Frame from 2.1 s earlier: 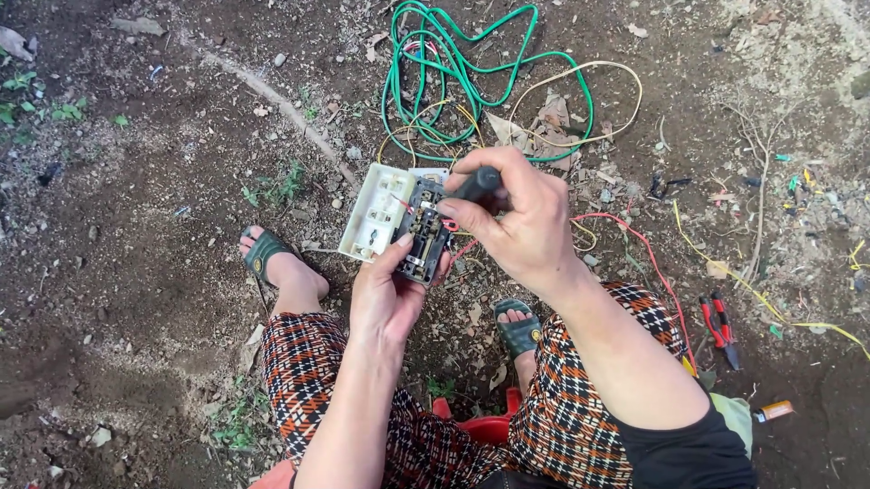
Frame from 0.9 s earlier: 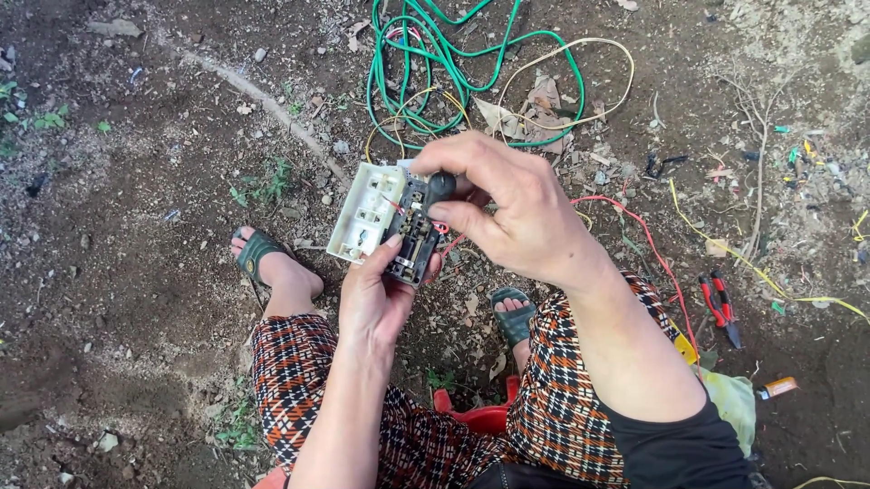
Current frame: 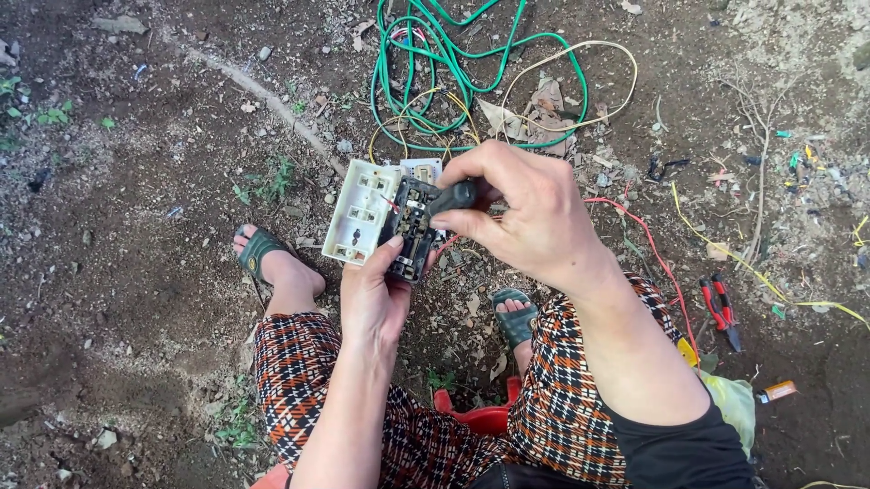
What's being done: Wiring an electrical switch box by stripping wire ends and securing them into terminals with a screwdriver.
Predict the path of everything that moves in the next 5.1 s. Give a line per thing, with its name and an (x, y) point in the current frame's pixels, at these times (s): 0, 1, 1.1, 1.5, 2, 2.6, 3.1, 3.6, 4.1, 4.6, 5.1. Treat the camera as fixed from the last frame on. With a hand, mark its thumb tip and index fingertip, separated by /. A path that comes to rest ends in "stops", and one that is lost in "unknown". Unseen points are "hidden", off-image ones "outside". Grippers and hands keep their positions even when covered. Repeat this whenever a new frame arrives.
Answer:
black-handled screwdriver: (453, 198) (453, 199) (457, 198) (457, 194) (456, 192) (539, 148) (486, 198) (473, 229) (484, 246) (485, 237) (487, 229)
black switch box base with terminals: (411, 231) (406, 227) (405, 227) (401, 224) (404, 227) (429, 249) (430, 265) (425, 270) (425, 278) (426, 281) (417, 266)
white switch box cover: (362, 212) (356, 212) (353, 210) (351, 210) (356, 210) (376, 207) (381, 212) (388, 208) (400, 213) (404, 216) (404, 209)
left hand: (394, 244)/(385, 218) (390, 243)/(380, 217) (390, 244)/(377, 218) (387, 242)/(373, 215) (391, 242)/(380, 219) (399, 253)/(396, 216) (397, 260)/(399, 230) (382, 244)/(396, 238) (391, 243)/(404, 248) (398, 247)/(404, 251) (385, 238)/(398, 235)
right hand: (436, 221)/(446, 178) (428, 220)/(444, 183) (437, 218)/(439, 178) (429, 212)/(449, 183) (420, 205)/(456, 182) (497, 152)/(506, 135) (446, 211)/(447, 214) (440, 253)/(428, 246) (451, 243)/(423, 237) (448, 252)/(460, 253) (449, 244)/(442, 236)

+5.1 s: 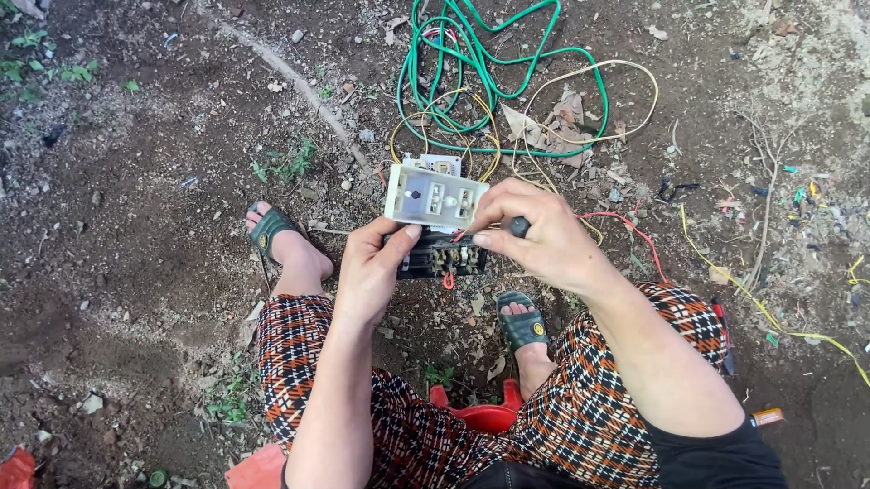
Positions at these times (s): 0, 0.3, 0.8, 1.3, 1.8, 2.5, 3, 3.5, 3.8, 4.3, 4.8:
black-handled screwdriver: (518, 227) (516, 241) (511, 246) (503, 249) (499, 276) (503, 274) (520, 268) (476, 259) (480, 255) (474, 257) (469, 263)
black switch box base with terminals: (442, 257) (446, 271) (440, 276) (432, 276) (435, 233) (390, 238) (396, 234) (406, 241) (411, 242) (402, 240) (397, 235)
white switch box cover: (435, 198) (443, 208) (437, 209) (438, 212) (461, 181) (429, 194) (437, 203) (452, 191) (459, 197) (458, 203) (451, 203)
left hand: (414, 226)/(426, 224) (420, 234)/(430, 236) (409, 236)/(423, 226) (398, 234)/(414, 212) (394, 235)/(395, 220) (360, 219)/(375, 211) (366, 218)/(379, 212) (380, 224)/(393, 217) (387, 224)/(401, 218) (387, 226)/(400, 216) (382, 237)/(391, 213)
right hand: (478, 238)/(471, 229) (477, 243)/(468, 238) (467, 245)/(466, 243) (473, 238)/(469, 256) (466, 225)/(465, 236) (480, 206)/(470, 200) (479, 262)/(465, 261) (443, 241)/(427, 240) (443, 244)/(432, 245) (432, 263)/(423, 263) (442, 271)/(439, 270)

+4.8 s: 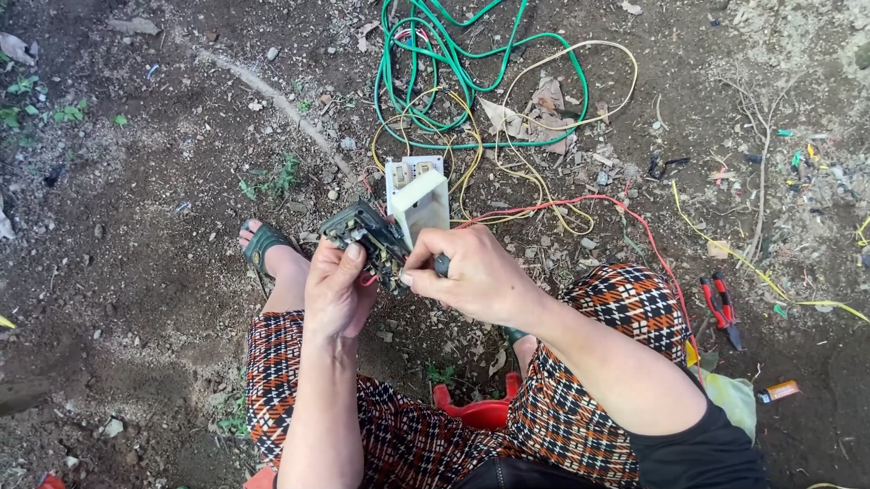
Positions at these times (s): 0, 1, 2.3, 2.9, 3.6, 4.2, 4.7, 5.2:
black-handled screwdriver: (442, 265) (442, 265) (451, 265) (444, 274) (474, 225) (491, 230) (448, 228) (429, 239)
black switch box base with terminals: (370, 243) (372, 244) (376, 246) (379, 251) (381, 244) (382, 240) (389, 233) (388, 234)
white switch box cover: (421, 205) (429, 211) (427, 204) (428, 211) (413, 202) (408, 196) (405, 187) (401, 187)
left hand: (354, 246)/(361, 222) (358, 256)/(364, 227) (359, 245)/(367, 225) (362, 247)/(370, 231) (350, 233)/(363, 220) (350, 229)/(362, 219) (358, 225)/(368, 214) (360, 225)/(367, 214)
right hand: (415, 276)/(412, 275) (423, 264)/(426, 276) (421, 259)/(412, 260) (417, 261)/(408, 265) (441, 232)/(424, 210) (482, 189)/(470, 179) (432, 238)/(443, 210) (407, 251)/(418, 227)

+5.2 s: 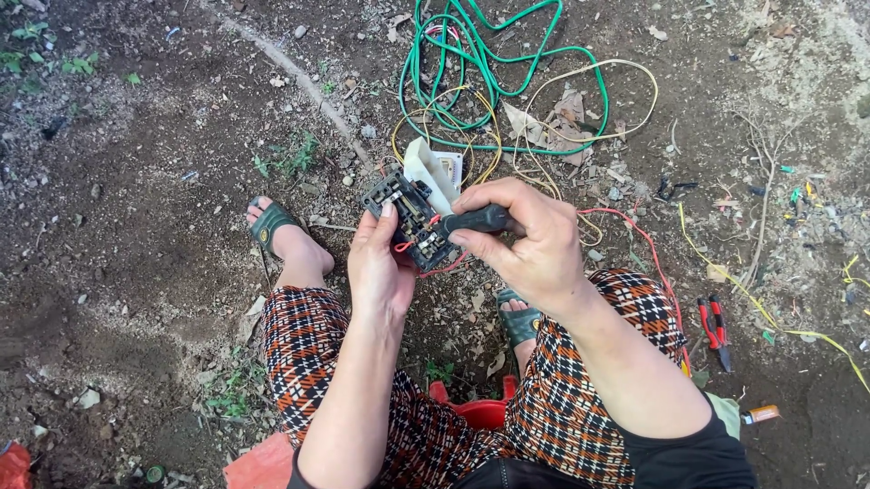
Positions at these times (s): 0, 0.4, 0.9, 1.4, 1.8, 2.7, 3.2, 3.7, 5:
black-handled screwdriver: (474, 221) (467, 232) (465, 224) (463, 223) (464, 229) (464, 233) (459, 231) (463, 227) (454, 248)
black switch box base with terminals: (411, 220) (411, 221) (412, 221) (412, 221) (414, 221) (414, 223) (412, 224) (409, 225) (381, 228)
white switch box cover: (430, 175) (427, 176) (428, 180) (428, 181) (426, 178) (426, 174) (427, 181) (424, 184) (407, 177)
left hand: (384, 208)/(392, 198) (387, 208)/(392, 199) (388, 208)/(392, 199) (389, 209)/(392, 199) (390, 208)/(393, 199) (390, 210)/(393, 201) (391, 211)/(396, 203) (388, 212)/(392, 203) (345, 213)/(356, 198)
right hand: (451, 231)/(465, 208) (448, 238)/(451, 213) (458, 231)/(456, 200) (455, 239)/(463, 205) (461, 236)/(454, 216) (454, 246)/(451, 225) (455, 244)/(458, 220) (450, 236)/(462, 218) (420, 250)/(414, 241)

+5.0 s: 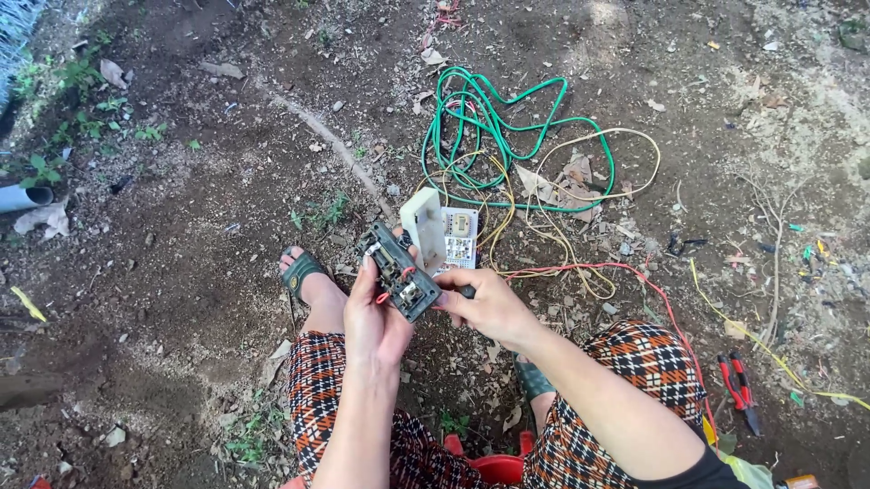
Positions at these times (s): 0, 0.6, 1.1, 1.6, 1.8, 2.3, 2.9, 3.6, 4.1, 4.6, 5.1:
black-handled screwdriver: (466, 292) (468, 304) (470, 307) (471, 301) (487, 287) (494, 311) (494, 317) (504, 334) (499, 355) (498, 374) (488, 374)
black switch box base with terminals: (400, 273) (424, 287) (421, 293) (416, 289) (412, 265) (439, 245) (439, 247) (448, 255) (441, 279) (433, 287) (427, 287)
white switch box cover: (424, 228) (465, 251) (463, 256) (455, 249) (428, 216) (456, 205) (427, 205) (402, 220) (430, 243) (439, 254) (450, 259)
left hand: (368, 260)/(379, 247) (392, 264)/(412, 257) (385, 266)/(408, 265) (376, 263)/(398, 256) (372, 255)/(381, 232) (440, 275)/(422, 240) (449, 278)/(441, 260) (463, 297)/(464, 280) (450, 310)/(466, 303) (444, 328)/(458, 312) (446, 324)/(435, 341)
right hand: (435, 293)/(430, 286) (445, 298)/(448, 308) (445, 302)/(435, 302) (442, 294)/(441, 293) (452, 282)/(446, 258) (478, 250)/(467, 232) (483, 248)/(472, 234) (501, 257)/(485, 245) (493, 274)/(470, 264) (488, 294)/(465, 275) (479, 290)/(457, 290)

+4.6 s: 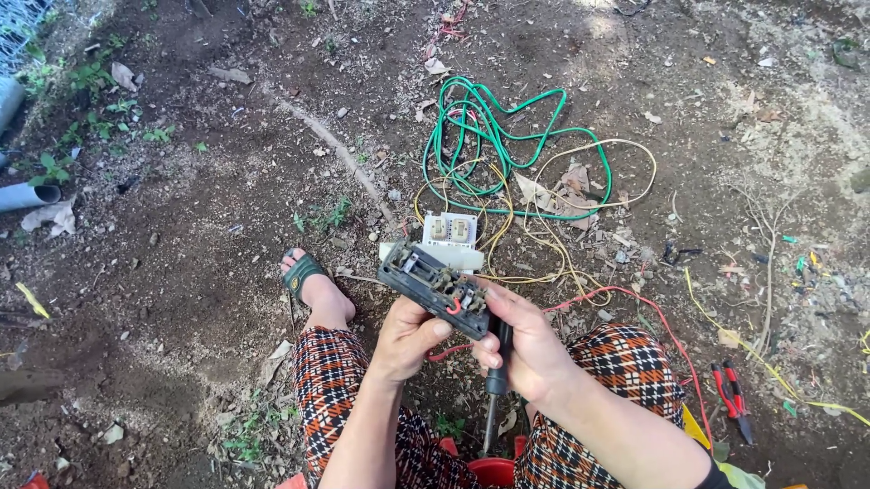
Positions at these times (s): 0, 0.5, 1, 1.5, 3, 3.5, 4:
black-handled screwdriver: (498, 375) (488, 375) (532, 315) (514, 322) (498, 316) (510, 291) (555, 299)
black switch box base with terminals: (435, 289) (429, 288) (456, 312) (449, 278) (453, 295) (465, 281) (506, 278)
white switch box cover: (442, 257) (452, 262) (464, 268) hidden (484, 276) (442, 243) hidden
left hand: (445, 329)/(460, 314) (448, 324)/(436, 341) (411, 323)/(390, 255) (468, 314)/(445, 248) (467, 339)/(460, 263) (454, 312)/(460, 293) (467, 286)/(498, 307)
right hand: (489, 296)/(466, 278) (480, 293)/(458, 293) (498, 285)/(474, 279) (477, 280)/(466, 270) (463, 322)/(467, 333) (481, 291)/(477, 300) (526, 273)/(523, 277)

